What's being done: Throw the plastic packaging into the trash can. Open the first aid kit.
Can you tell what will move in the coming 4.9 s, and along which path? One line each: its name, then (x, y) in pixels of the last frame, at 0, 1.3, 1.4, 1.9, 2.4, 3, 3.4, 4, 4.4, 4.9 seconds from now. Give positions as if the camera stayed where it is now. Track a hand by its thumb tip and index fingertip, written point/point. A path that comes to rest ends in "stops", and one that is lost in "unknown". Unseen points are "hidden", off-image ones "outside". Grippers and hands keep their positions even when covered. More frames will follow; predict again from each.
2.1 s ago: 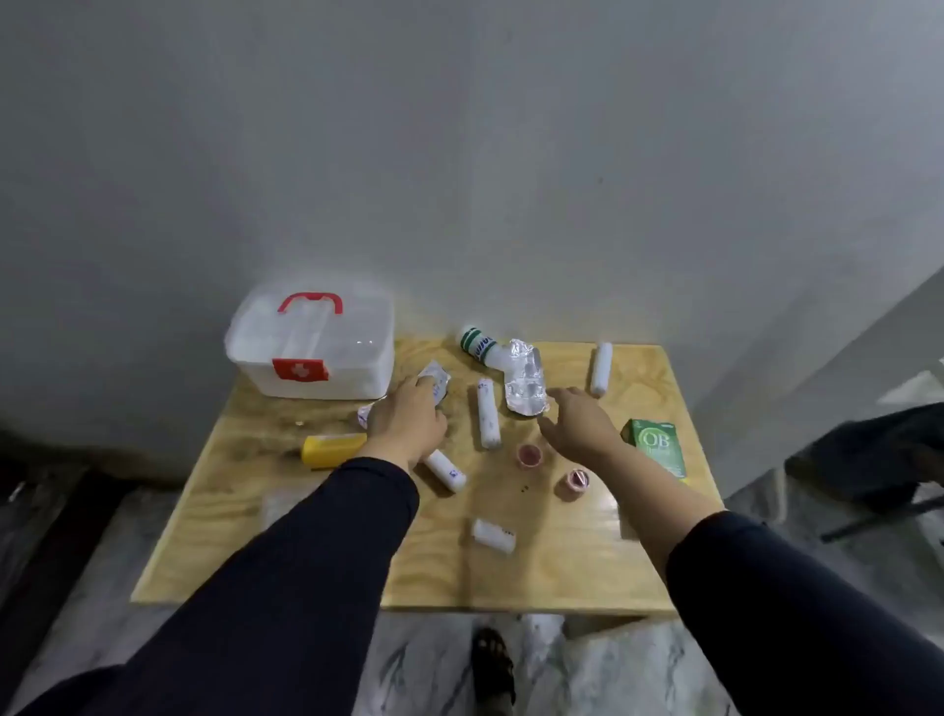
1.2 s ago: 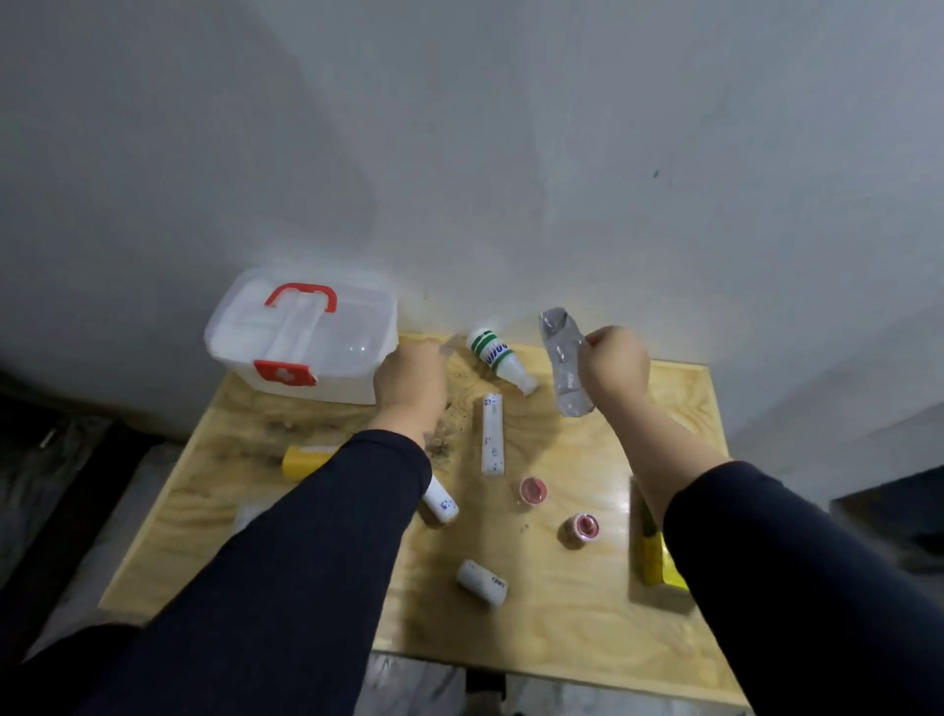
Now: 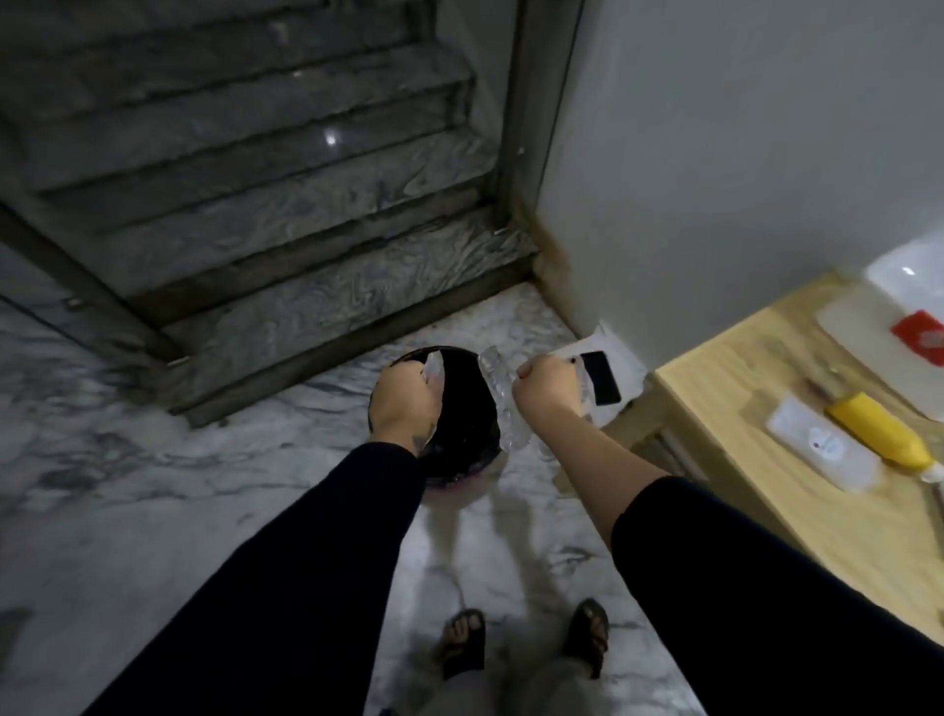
white first aid kit with clear lid and red handle: (903, 322) (903, 322) (903, 322) (903, 322) (938, 326) outside outside outside outside outside
left hand: (432, 354)/(422, 399) (806, 314)/(798, 303) (870, 317)/(868, 299) (909, 306)/outside (901, 297)/outside outside outside outside outside outside
right hand: (528, 379)/(521, 378) (871, 387)/(868, 368) (936, 397)/(935, 377) outside (927, 366)/outside outside outside outside outside outside

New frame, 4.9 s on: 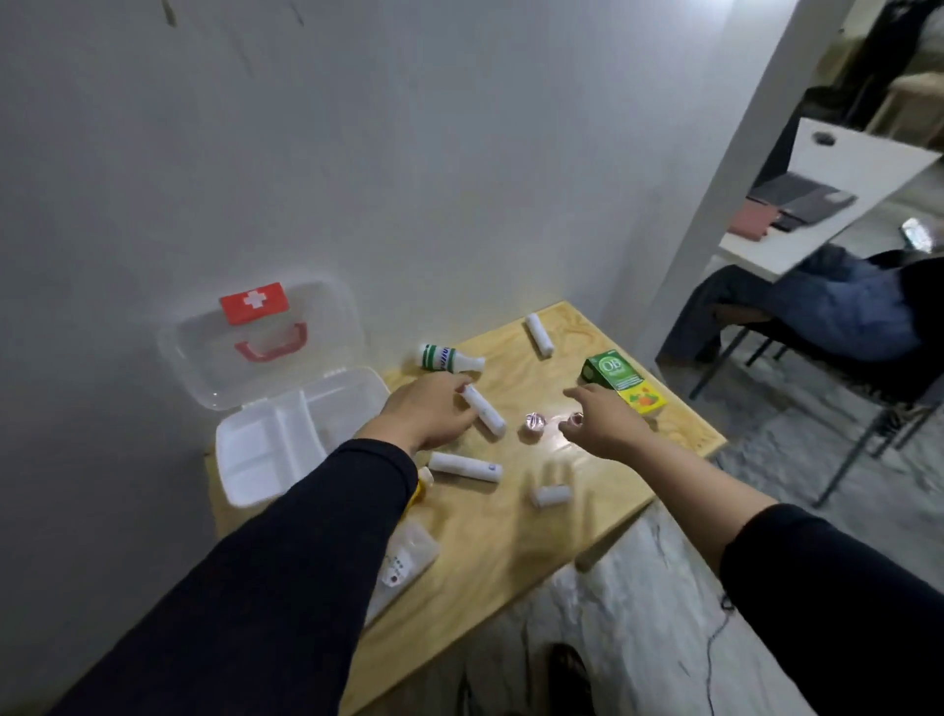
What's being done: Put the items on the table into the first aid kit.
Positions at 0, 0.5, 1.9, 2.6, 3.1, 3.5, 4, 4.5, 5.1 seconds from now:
green and yellow medicine box: (622, 385) (616, 383) (327, 413) (328, 431) (334, 442) stops
translucent plastic case with sticker: (401, 564) (401, 564) (401, 564) (401, 564) (401, 564) (401, 564) (394, 563) (381, 391) (332, 422)
left hand: (478, 403)/(473, 383) (555, 393)/(541, 370) (322, 458)/(272, 429) (317, 456)/(268, 428) (316, 459)/(268, 433) (315, 461)/(267, 438) (315, 460)/(269, 436) (296, 467)/(249, 441) (299, 469)/(253, 440)
right hand: (557, 420)/(565, 389) (613, 389)/(636, 374) (339, 417)/(331, 391) (335, 454)/(329, 418) (350, 419)/(343, 392) (396, 547)/(388, 514) (419, 575)/(396, 518) (396, 405)/(391, 356) (333, 436)/(328, 399)

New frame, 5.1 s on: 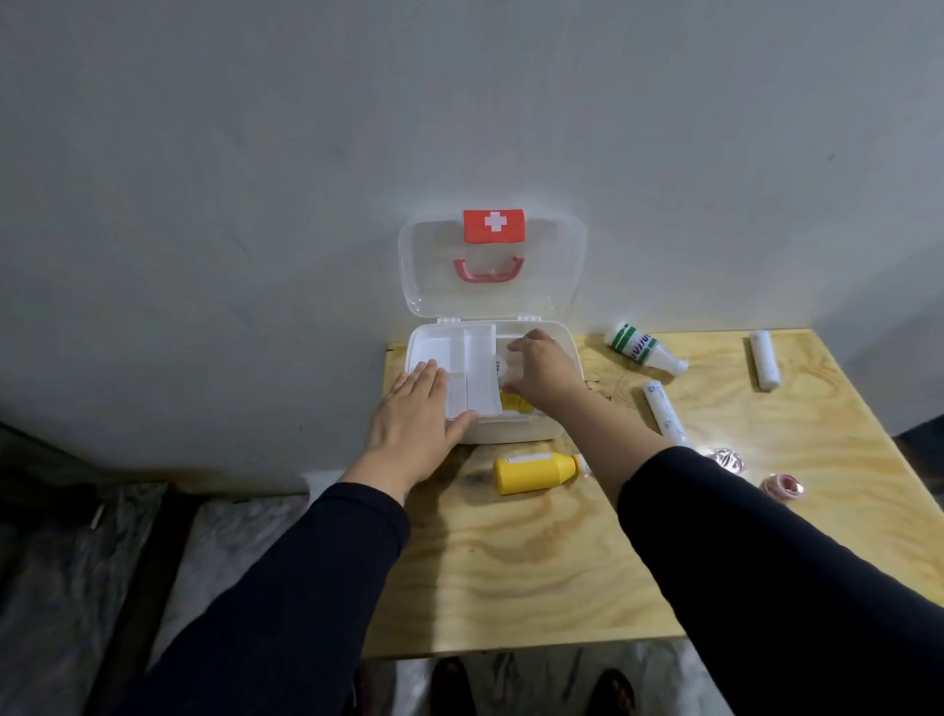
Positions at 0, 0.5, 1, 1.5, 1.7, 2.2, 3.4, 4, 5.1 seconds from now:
yellow bottle with white cap: (537, 471) (537, 471) (539, 472) (584, 457) (612, 397) (553, 357) hidden (552, 351) (552, 351)
white bottle with green label: (643, 348) (643, 348) (643, 348) (643, 348) (643, 348) (643, 348) (643, 348) (654, 341) (571, 369)
left hand: (473, 405)/(439, 357) (484, 404)/(459, 357) (486, 407)/(459, 369) (488, 409)/(459, 375) (488, 410)/(460, 378) (488, 403)/(463, 367) (638, 346)/(624, 330) (647, 383)/(625, 371) (529, 397)/(492, 367)
right hand: (507, 384)/(511, 344) (588, 405)/(582, 386) (581, 486)/(570, 460) (601, 433)/(602, 409) (629, 357)/(634, 333) (560, 328)/(560, 305) (701, 362)/(691, 345) (682, 360)/(680, 342) (572, 331)/(569, 306)

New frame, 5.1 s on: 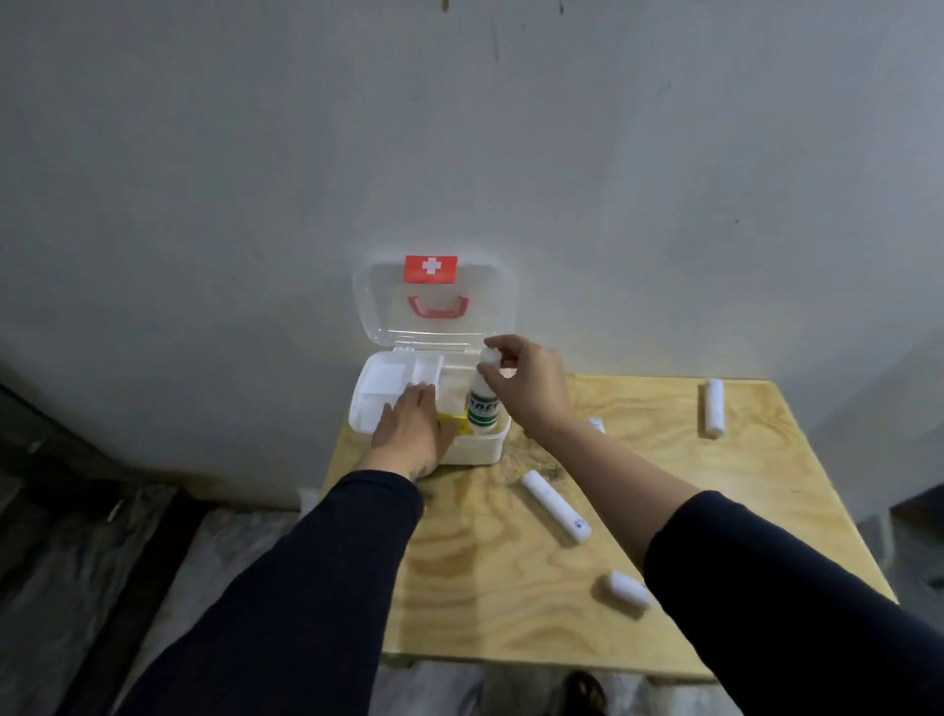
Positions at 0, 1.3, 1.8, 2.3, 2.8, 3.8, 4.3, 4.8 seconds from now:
long white bandage roll: (596, 427) (578, 463) (557, 469) (473, 363) (431, 378) (451, 406) stops
long white bandage roll: (556, 505) (556, 505) (550, 488) (464, 390) (435, 397) (445, 421) stops
short white bandage roll: (628, 590) (628, 590) (628, 590) (628, 590) (628, 590) (628, 590) (650, 561) (746, 418)
left hand: (454, 420)/(430, 392) (444, 424)/(430, 391) (448, 425)/(431, 391) (408, 426)/(392, 419) (411, 424)/(394, 413) (531, 419)/(545, 395) (591, 491)/(599, 474) (647, 412)/(643, 400)
right hand: (485, 362)/(489, 340) (598, 498)/(585, 473) (558, 495)/(571, 483) (459, 390)/(481, 355) (444, 417)/(445, 372) (600, 461)/(587, 432) (640, 563)/(638, 550) (752, 417)/(736, 405)

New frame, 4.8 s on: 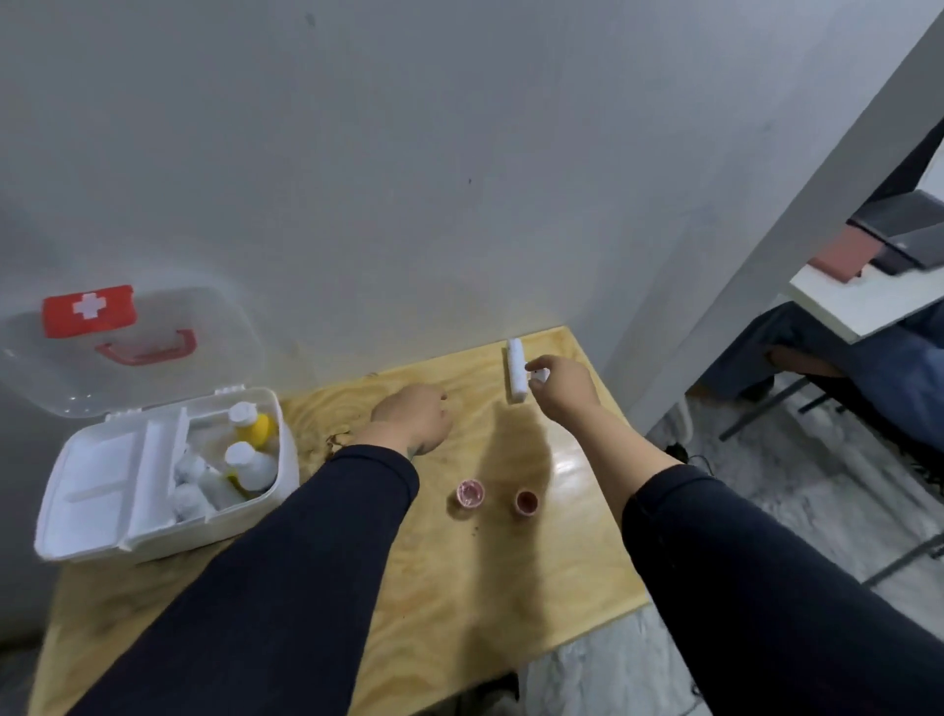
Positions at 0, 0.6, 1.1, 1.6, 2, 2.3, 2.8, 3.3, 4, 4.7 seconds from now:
short white bandage roll: (538, 378) (514, 353) (385, 343) (174, 405) (138, 431) (111, 452) (112, 480) (113, 509) stops
medium white bandage roll: (516, 368) (514, 370) (390, 368) (187, 437) (167, 458) (151, 475) stops
small red and white tape roll: (469, 495) (469, 495) (469, 495) (469, 495) (469, 495) (469, 495) (469, 495) (469, 495) (361, 459) (213, 411)
small red and white tape roll: (525, 503) (525, 503) (525, 503) (525, 503) (525, 503) (525, 503) (525, 503) (525, 503) (467, 495) hidden
left hand: (443, 402)/(444, 386) (457, 371)/(453, 356) (325, 349)/(330, 329) (135, 494)/(113, 437) (124, 538)/(75, 439) (107, 543)/(64, 453) (101, 478)/(97, 426) (395, 468)/(397, 434) (444, 519)/(430, 494) (161, 479)/(157, 442)
right hand: (541, 377)/(529, 366) (515, 345)/(518, 355) (368, 343)/(380, 339) (163, 411)/(192, 404) (141, 433)/(166, 418) (104, 464)/(128, 435) (154, 443)/(173, 413) (463, 462)/(459, 439) (467, 499)/(454, 488) (190, 422)/(187, 399)

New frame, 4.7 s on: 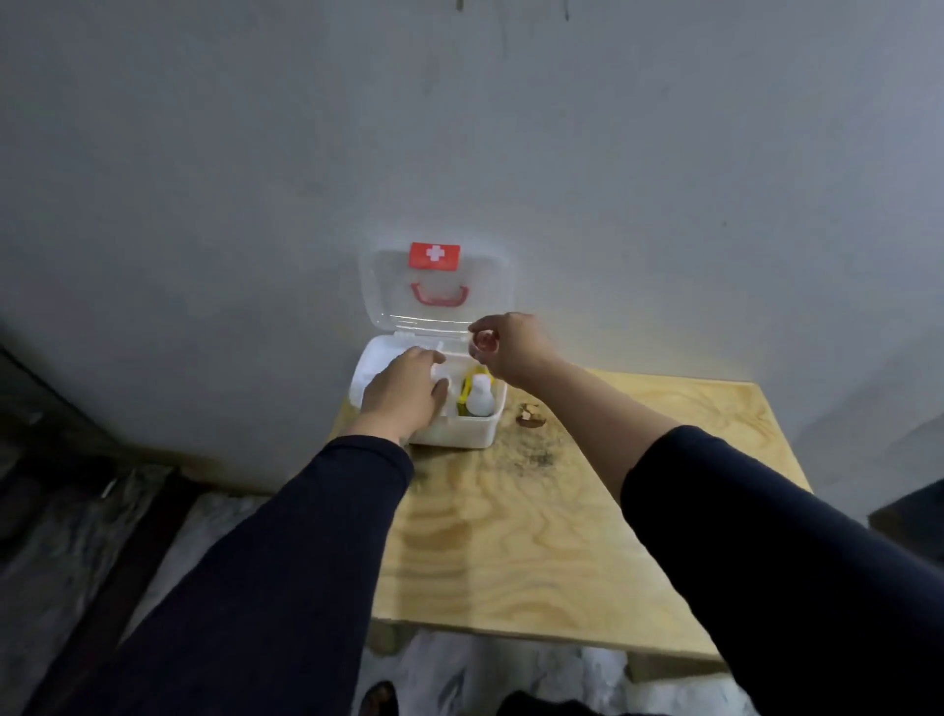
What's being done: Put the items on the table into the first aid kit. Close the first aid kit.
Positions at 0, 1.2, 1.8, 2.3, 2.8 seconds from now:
white first aid kit with clear lid and red handle: (434, 369) (426, 369) (420, 376) (429, 389) (433, 385)
small red and white tape roll: (484, 343) (390, 351) (390, 351) hidden hidden
left hand: (444, 374)/(441, 352) (395, 404)/(370, 352) (360, 313)/(332, 281) (397, 392)/(386, 352) (410, 403)/(395, 339)
right hand: (474, 343)/(470, 329) (429, 294)/(415, 264) (447, 322)/(435, 299) (422, 431)/(424, 411) (432, 415)/(460, 355)

